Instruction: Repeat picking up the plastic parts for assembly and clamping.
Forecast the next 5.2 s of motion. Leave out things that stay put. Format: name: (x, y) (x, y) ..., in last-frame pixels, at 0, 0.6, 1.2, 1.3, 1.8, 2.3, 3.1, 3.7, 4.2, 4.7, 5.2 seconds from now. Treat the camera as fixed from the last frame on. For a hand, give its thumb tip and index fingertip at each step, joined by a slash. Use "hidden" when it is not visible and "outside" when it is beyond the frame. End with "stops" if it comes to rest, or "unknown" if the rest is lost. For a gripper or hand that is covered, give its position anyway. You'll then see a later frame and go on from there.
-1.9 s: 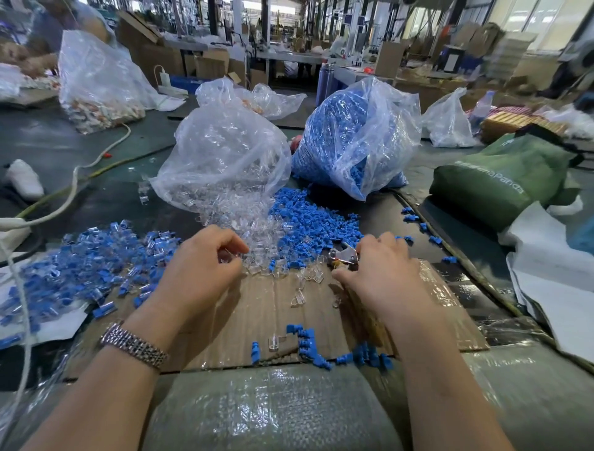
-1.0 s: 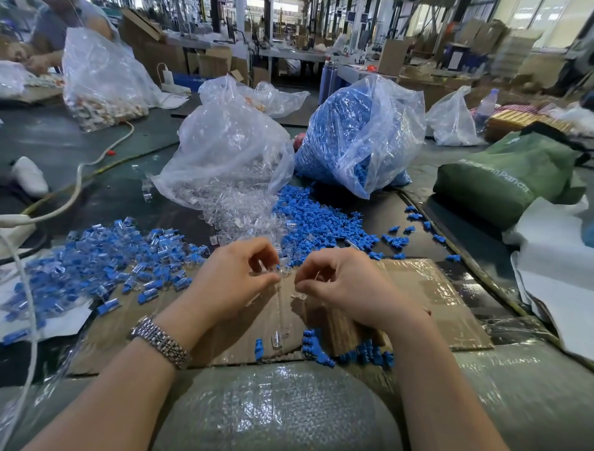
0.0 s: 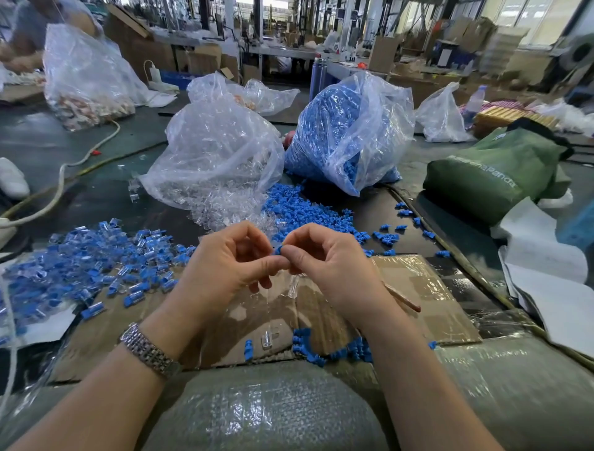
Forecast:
metal pliers with red and taped handles: (388, 289) (388, 289) (352, 270) (347, 267) (355, 252) (289, 268) (332, 251) (349, 267) (368, 280) stops
small blue plastic insert: (278, 250) (278, 248) (277, 245) (274, 241) (255, 219) (255, 219) (241, 219) hidden hidden hidden hidden
small clear plastic cap: (273, 247) (272, 244) (271, 243) (267, 239) (248, 220) (249, 220) (236, 221) hidden hidden hidden hidden
left hand: (284, 263)/(270, 256) (273, 256)/(279, 245) (272, 255)/(278, 244) (268, 251)/(275, 241) (248, 231)/(253, 218) (249, 233)/(253, 220) (237, 231)/(237, 222) (194, 236)/(193, 239) (198, 247)/(200, 230) (242, 263)/(249, 257) (252, 286)/(262, 279)
right hand: (284, 251)/(283, 252) (284, 249)/(284, 250) (311, 231)/(316, 224) (323, 256)/(349, 244) (334, 249)/(344, 266) (269, 266)/(272, 278) (303, 239)/(322, 266) (327, 266)/(362, 264) (293, 253)/(273, 244) (289, 258)/(284, 256) (284, 270)/(280, 269)

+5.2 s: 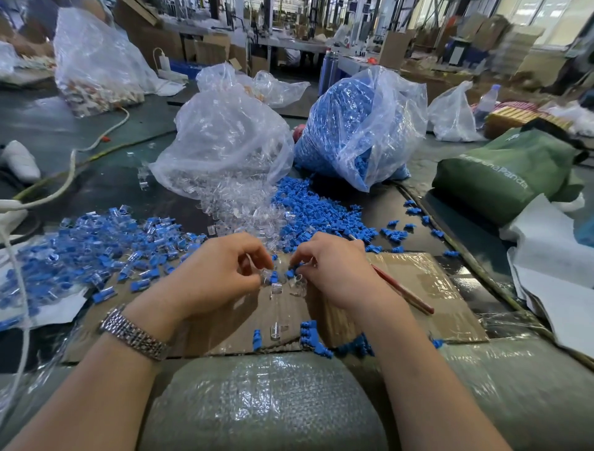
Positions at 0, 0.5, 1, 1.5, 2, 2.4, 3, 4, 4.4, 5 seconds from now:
metal pliers with red and taped handles: (381, 274) (381, 274) (381, 274) (381, 274) (381, 274) (381, 274) (361, 256) (303, 264) (295, 253) (356, 255)
small blue plastic insert: (290, 273) (289, 268) (292, 233) (290, 228) (285, 239) (285, 239) (270, 218) (268, 218) (257, 207) hidden
small clear plastic cap: (265, 275) (265, 274) (275, 253) (279, 239) (277, 236) (280, 239) (263, 218) (263, 219) (253, 209) hidden
left hand: (262, 277)/(273, 271) (272, 281)/(281, 268) (273, 262)/(278, 249) (279, 252)/(283, 240) (278, 250)/(285, 238) (279, 250)/(284, 238) (262, 232)/(268, 221) (265, 229)/(270, 218) (254, 218)/(255, 208) (204, 231)/(207, 226)
right hand: (294, 263)/(289, 262) (290, 263)/(290, 260) (294, 245)/(291, 236) (293, 231)/(293, 227) (291, 242)/(291, 243) (291, 242)/(289, 241) (351, 265)/(364, 278) (274, 251)/(286, 275) (267, 237)/(273, 265) (333, 257)/(362, 263)

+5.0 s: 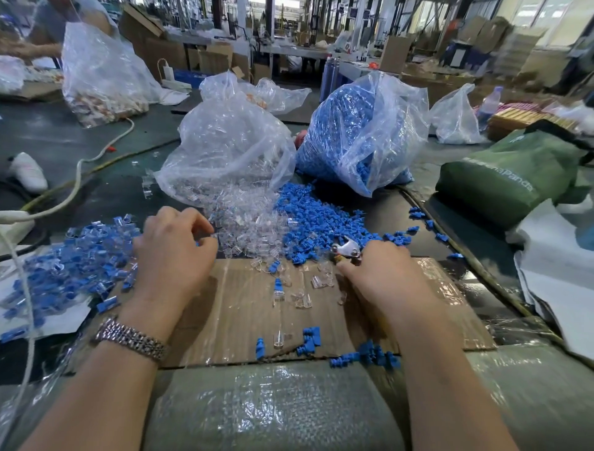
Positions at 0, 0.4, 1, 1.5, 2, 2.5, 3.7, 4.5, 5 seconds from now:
metal pliers with red and taped handles: (358, 262) (395, 280) (395, 280) (395, 280) (395, 280) (395, 280) (307, 263) (305, 270) (367, 266)
small blue plastic insert: (278, 285) (278, 285) (280, 262) (281, 239) (280, 248) (284, 244) (253, 210) (265, 224) hidden
small clear plastic cap: (278, 296) (278, 296) (273, 267) (267, 241) (273, 245) (276, 243) (245, 213) (261, 225) hidden
left hand: (207, 239)/(210, 234) (250, 261)/(253, 259) (282, 301)/(294, 294) (264, 245)/(274, 242) (273, 255)/(284, 245) (275, 254)/(284, 242) (248, 223)/(254, 211) (264, 232)/(268, 221) (189, 235)/(189, 222)
right hand: (336, 264)/(365, 269) (278, 283)/(262, 280) (296, 272)/(290, 273) (288, 240)/(287, 239) (287, 247)/(287, 246) (289, 245)/(289, 238) (295, 274)/(289, 279) (276, 258)/(289, 289) (352, 271)/(376, 279)

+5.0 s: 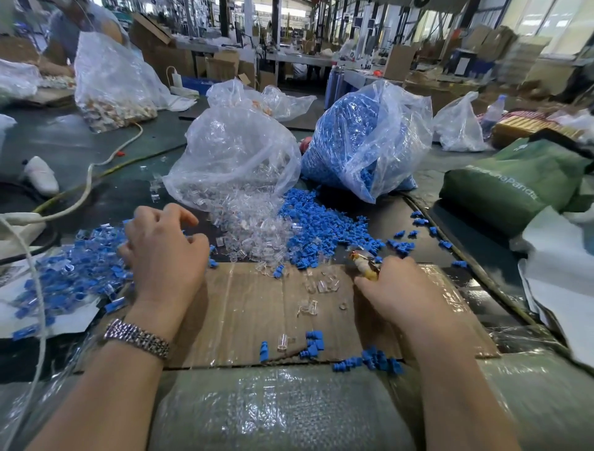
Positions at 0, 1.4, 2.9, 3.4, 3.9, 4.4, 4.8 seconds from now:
metal pliers with red and taped handles: (370, 272) hidden (368, 273) (353, 256) (310, 273) (304, 271) (370, 257)
small blue plastic insert: hidden hidden (285, 248) (265, 221) (269, 228) (267, 226) hidden
small clear plastic cap: (282, 342) (290, 339) (276, 247) (259, 222) (264, 230) (262, 227) hidden
left hand: (195, 239)/(195, 225) (292, 339)/(289, 327) (278, 259)/(285, 250) (257, 234)/(265, 223) (267, 240)/(273, 230) (265, 235)/(269, 222) (180, 237)/(186, 227)
right hand: (355, 276)/(379, 284) (302, 292)/(306, 290) (346, 284)/(377, 293) (324, 255)/(328, 270) (283, 271)/(292, 290) (275, 259)/(288, 289) (362, 268)/(373, 277)

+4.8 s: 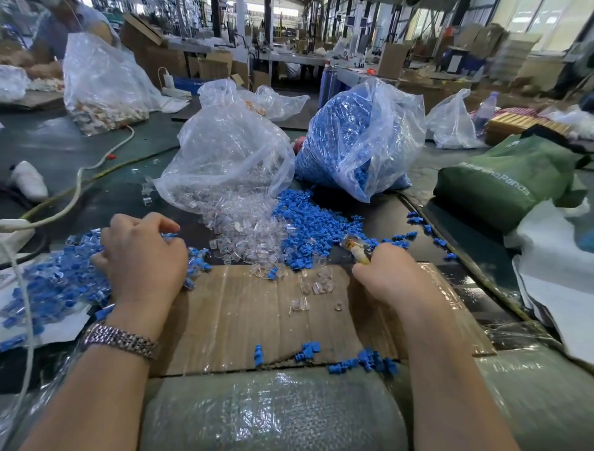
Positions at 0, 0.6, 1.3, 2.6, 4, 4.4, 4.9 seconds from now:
metal pliers with red and taped handles: (364, 258) (388, 276) (388, 276) (388, 276) (388, 276) (388, 276) (358, 265)
small blue plastic insert: hidden hidden (293, 266) hidden (279, 248) (282, 250) (278, 242)
left hand: (172, 241)/(178, 230) (264, 263)/(271, 261) (291, 276)/(285, 268) (263, 246)/(274, 234) (274, 259)/(283, 249) (275, 261)/(285, 251) (270, 254)/(277, 245)
right hand: (358, 268)/(369, 277) (318, 254)/(308, 254) (289, 261)/(288, 259) (294, 239)/(288, 233) (283, 248)/(282, 247) (284, 250)/(281, 246) (346, 276)/(371, 278)

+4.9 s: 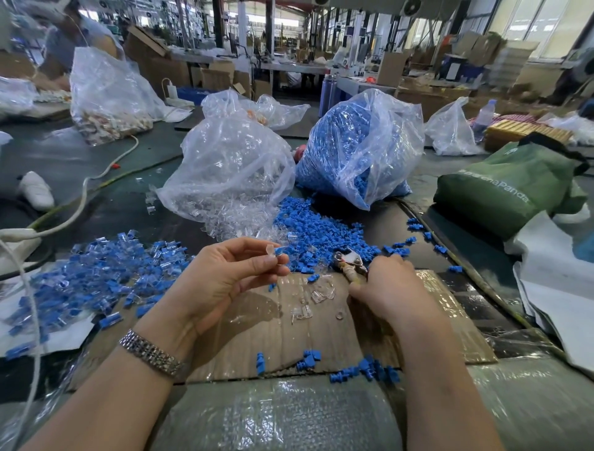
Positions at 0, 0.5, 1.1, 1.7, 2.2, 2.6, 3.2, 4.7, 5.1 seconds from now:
metal pliers with red and taped handles: (358, 273) (363, 251) (294, 279) (292, 287) (295, 276) (352, 269) (387, 291) stops
small blue plastic insert: (279, 251) (265, 235) (262, 233) (264, 240) (249, 226) hidden hidden hidden hidden
small clear plastic cap: (271, 249) (257, 235) (255, 234) (258, 242) (244, 228) hidden hidden hidden hidden
small clear plastic cap: hidden hidden hidden hidden hidden hidden (268, 284) (272, 254) (273, 250)
left hand: (271, 263)/(279, 254) (259, 247)/(265, 238) (258, 247)/(261, 235) (263, 250)/(265, 241) (247, 238)/(247, 231) (195, 251)/(202, 243) (269, 280)/(269, 278) (274, 271)/(282, 256) (273, 266)/(281, 254)
right hand: (347, 284)/(372, 286) (352, 255)/(351, 260) (279, 276)/(287, 300) (275, 273)/(285, 299) (279, 269)/(286, 289) (345, 275)/(364, 283) (313, 270)/(308, 274) (281, 257)/(283, 258) (291, 244)/(291, 243)

